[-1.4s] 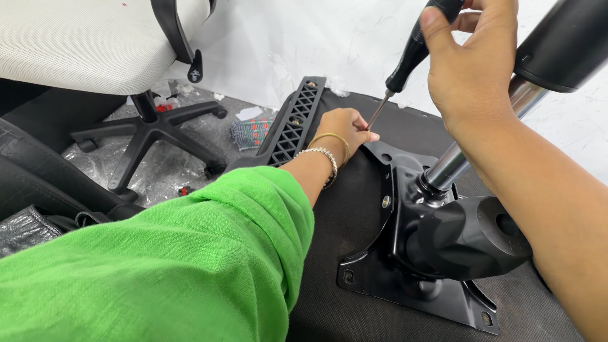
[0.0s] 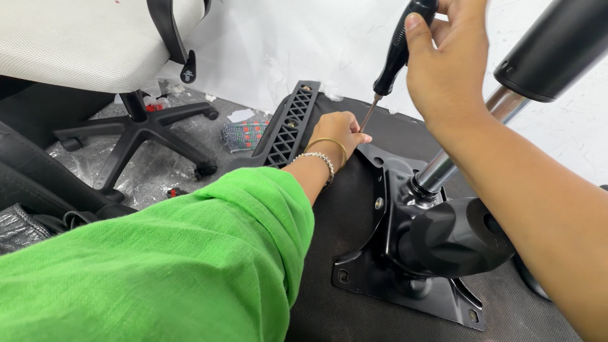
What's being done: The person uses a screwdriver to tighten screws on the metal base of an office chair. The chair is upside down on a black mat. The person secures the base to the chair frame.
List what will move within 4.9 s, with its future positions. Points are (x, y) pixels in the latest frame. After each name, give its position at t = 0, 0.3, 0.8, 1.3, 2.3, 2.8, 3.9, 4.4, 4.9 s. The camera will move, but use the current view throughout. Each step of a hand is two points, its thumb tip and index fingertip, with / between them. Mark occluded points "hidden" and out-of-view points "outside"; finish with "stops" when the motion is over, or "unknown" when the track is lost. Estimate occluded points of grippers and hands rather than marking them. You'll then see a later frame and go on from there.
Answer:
black-handled screwdriver: (392, 65) (398, 66) (395, 68) (398, 67) (401, 67) (400, 66) (403, 64) (403, 57) (417, 58)
small metal screws: hidden hidden hidden hidden hidden hidden hidden (350, 121) (348, 162)
left hand: (369, 140)/(355, 136) (369, 138)/(355, 134) (368, 139)/(359, 134) (366, 138)/(362, 133) (368, 137)/(358, 133) (367, 139)/(356, 135) (363, 130)/(361, 121) (358, 125)/(351, 119) (359, 151)/(360, 149)
right hand: (413, 23)/outside (415, 17)/outside (411, 15)/(428, 0) (412, 12)/outside (419, 22)/(437, 4) (410, 17)/(437, 2) (416, 19)/(441, 19) (425, 3)/(453, 0) outside

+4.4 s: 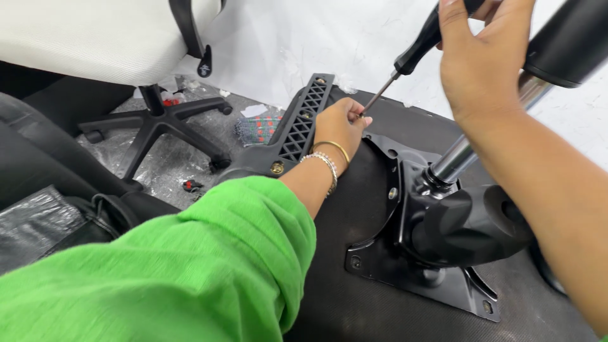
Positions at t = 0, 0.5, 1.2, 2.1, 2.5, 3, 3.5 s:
black-handled screwdriver: (418, 49) (432, 50) (420, 72) (325, 69) (323, 73) (303, 72) (306, 74)
small metal screws: (361, 116) (359, 157) (271, 144) (257, 163) hidden hidden hidden
left hand: (369, 119)/(362, 114) (370, 146)/(371, 143) (268, 126)/(283, 130) (247, 151)/(258, 140) (261, 149)/(264, 147) (277, 165)/(282, 157) (278, 164)/(281, 160)
right hand: outside outside outside (328, 3)/outside (326, 7)/outside (300, 28)/(313, 8) (317, 38)/(316, 0)

